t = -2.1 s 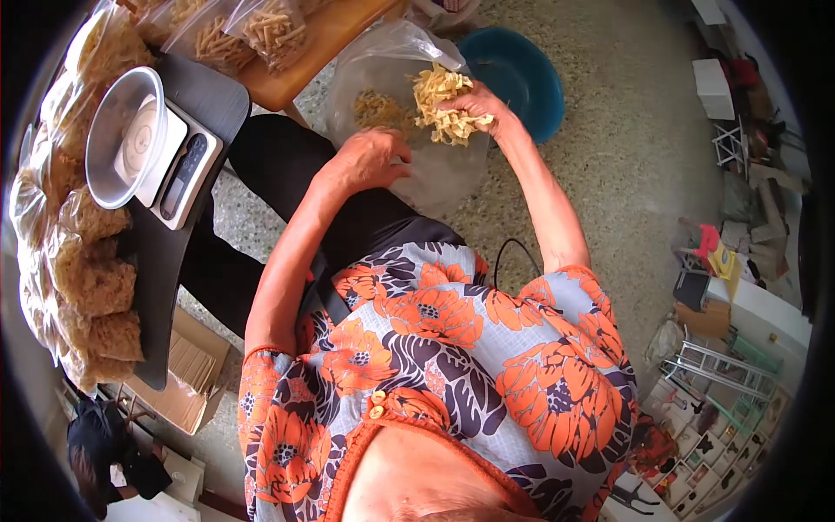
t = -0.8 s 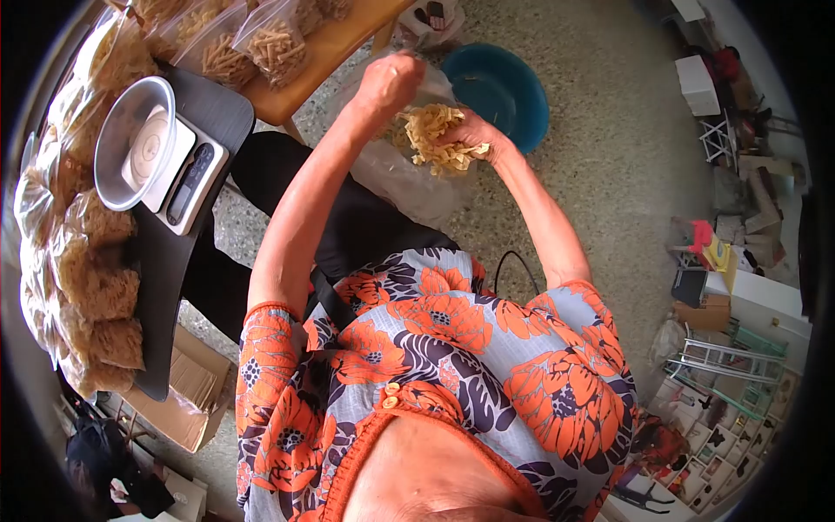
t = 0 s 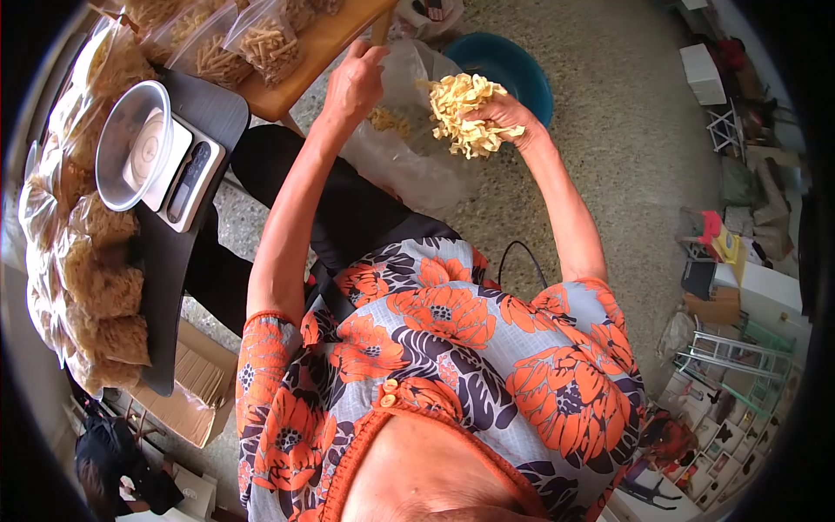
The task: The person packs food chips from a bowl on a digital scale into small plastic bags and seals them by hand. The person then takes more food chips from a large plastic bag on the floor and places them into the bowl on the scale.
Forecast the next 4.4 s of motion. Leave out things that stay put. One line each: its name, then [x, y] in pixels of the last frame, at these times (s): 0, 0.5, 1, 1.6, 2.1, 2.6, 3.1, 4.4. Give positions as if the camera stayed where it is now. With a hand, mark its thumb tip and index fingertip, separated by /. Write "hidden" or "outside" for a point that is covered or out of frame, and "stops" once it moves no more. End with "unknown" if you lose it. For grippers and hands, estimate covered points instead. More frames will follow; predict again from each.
large bunch of yellow chips: [467, 114] [489, 75] outside [212, 39] [222, 66] [232, 76] [212, 90] [212, 90]
left hand: [378, 69]/[388, 51] [360, 138]/[365, 122] [276, 166]/[263, 159] [201, 146]/[179, 141] [200, 152]/[184, 152] [199, 150]/[122, 152] [174, 163]/[123, 179] [146, 211]/[129, 214]
right hand: [460, 114]/[447, 89] [476, 82]/[458, 56] [293, 10]/outside [137, 95]/[120, 99] [170, 124]/[146, 103] [173, 123]/[130, 120] [128, 89]/[111, 87] [299, 45]/[295, 38]

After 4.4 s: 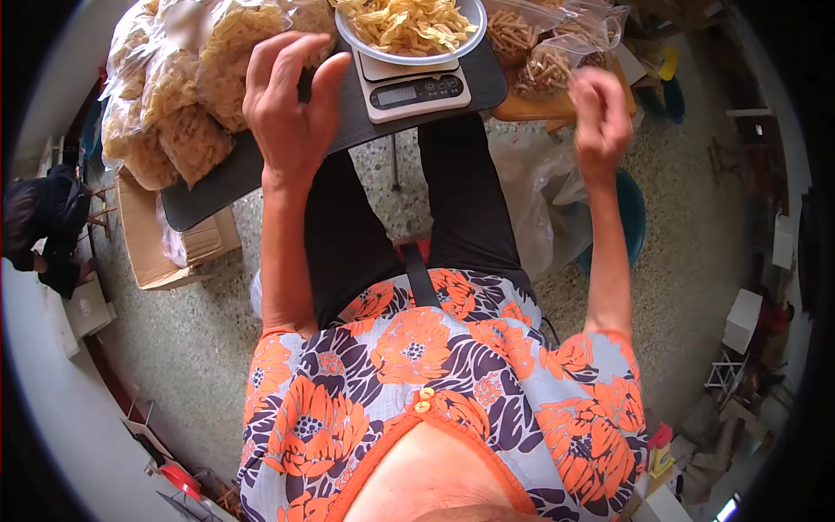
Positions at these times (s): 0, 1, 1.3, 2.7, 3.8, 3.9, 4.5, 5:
large translucent plastic bag: [538, 198] [555, 189] [553, 191] [530, 177] [528, 184] [526, 182] [522, 178] [552, 172]
left hand: [351, 57]/[331, 41] [528, 201]/[510, 147] [515, 199]/[507, 160] [509, 157]/[497, 146] [513, 140]/[506, 157] [511, 151]/[508, 152] [517, 124]/[509, 139] [551, 130]/[540, 161]
right hand: [582, 84]/[581, 75] [501, 201]/[500, 189] [497, 192]/[496, 178] [508, 229]/[505, 215] [501, 207]/[503, 194] [487, 210]/[489, 200] [478, 194]/[481, 189] [498, 167]/[505, 161]

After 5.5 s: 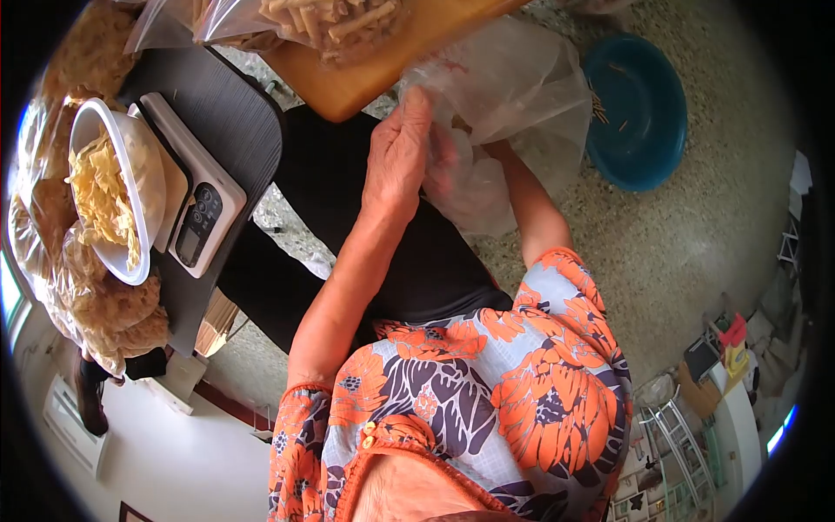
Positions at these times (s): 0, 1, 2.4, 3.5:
large translucent plastic bag: [498, 117] [460, 135] [430, 110] [430, 110]
small bunch of yellow chips: hidden hidden [487, 66] [425, 31]
left hand: [413, 84]/[451, 107] [435, 105]/[467, 113] [300, 175]/[293, 168] [320, 167]/[312, 155]
right hand: [470, 105]/[477, 91] [490, 98]/[496, 84] [477, 65]/[473, 51] [432, 32]/[404, 4]

